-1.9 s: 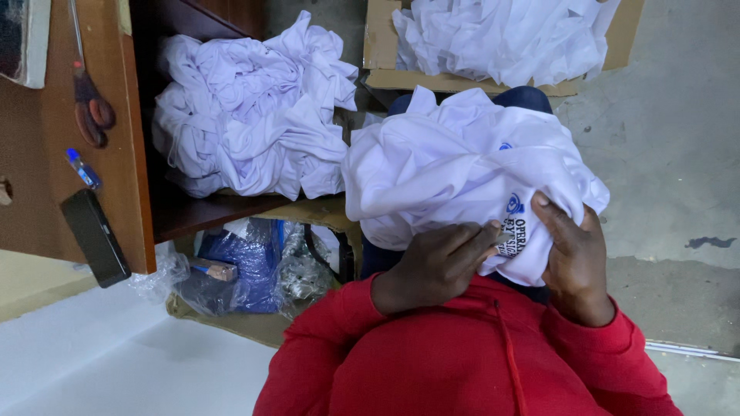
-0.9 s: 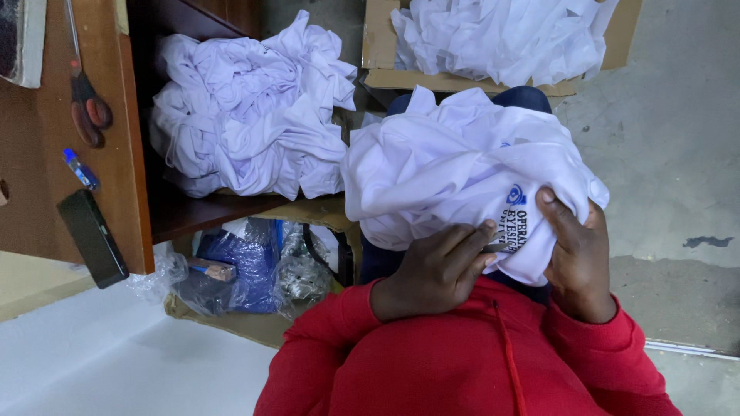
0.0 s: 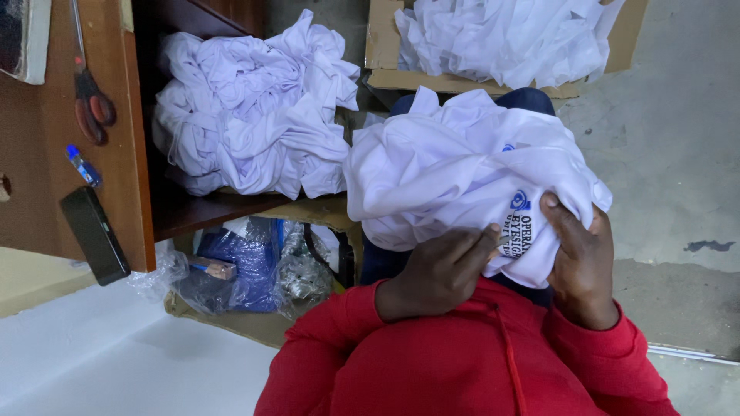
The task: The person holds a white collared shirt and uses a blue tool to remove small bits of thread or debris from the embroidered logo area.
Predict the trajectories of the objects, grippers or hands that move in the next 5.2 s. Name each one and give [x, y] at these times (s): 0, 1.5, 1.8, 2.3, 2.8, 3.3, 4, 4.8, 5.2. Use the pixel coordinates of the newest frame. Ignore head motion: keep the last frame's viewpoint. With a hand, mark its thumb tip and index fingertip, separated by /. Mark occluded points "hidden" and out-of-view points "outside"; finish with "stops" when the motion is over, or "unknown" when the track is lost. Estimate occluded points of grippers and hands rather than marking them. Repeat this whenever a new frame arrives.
white shirt with embroidered logo: [495, 200] [495, 200] [490, 194] [490, 203] [522, 212] [494, 181] [495, 188] stops
small metal thread snips: [495, 242] [494, 239] [480, 211] [478, 234] [475, 260] [493, 234] [495, 236] [495, 235] [495, 246]
left hand: [494, 253]/[499, 227] [490, 249]/[496, 225] [489, 223]/[488, 198] [486, 361]/[530, 382] [477, 257]/[507, 231] [490, 247]/[502, 211] [492, 246]/[503, 213] [488, 246]/[501, 220] [490, 256]/[503, 225]
right hand: [546, 195]/[533, 188] [536, 236]/[558, 205] [501, 249]/[496, 202] [552, 215]/[561, 184] [571, 266]/[595, 239] [531, 204]/[531, 192] [538, 207]/[538, 194] [541, 211]/[542, 196] [546, 212]/[547, 195]

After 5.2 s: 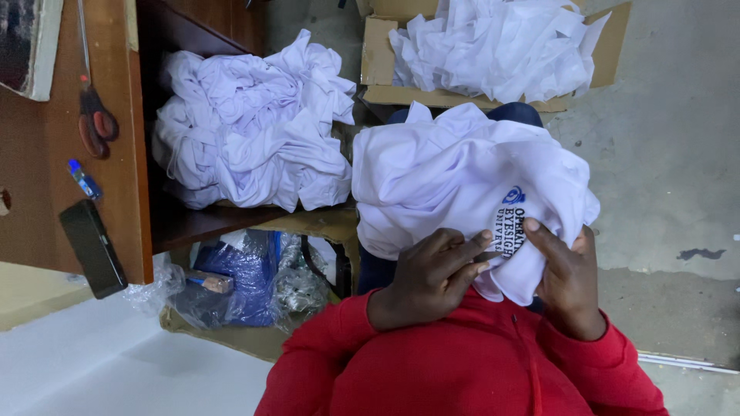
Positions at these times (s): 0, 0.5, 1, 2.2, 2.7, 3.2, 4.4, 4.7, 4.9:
right hand: [533, 222]/[533, 206] [521, 224]/[527, 205] [519, 224]/[522, 210] [527, 213]/[528, 202] [528, 213]/[525, 202] [528, 216]/[525, 204] [541, 229]/[546, 215] [527, 251]/[550, 220] [526, 254]/[550, 220]

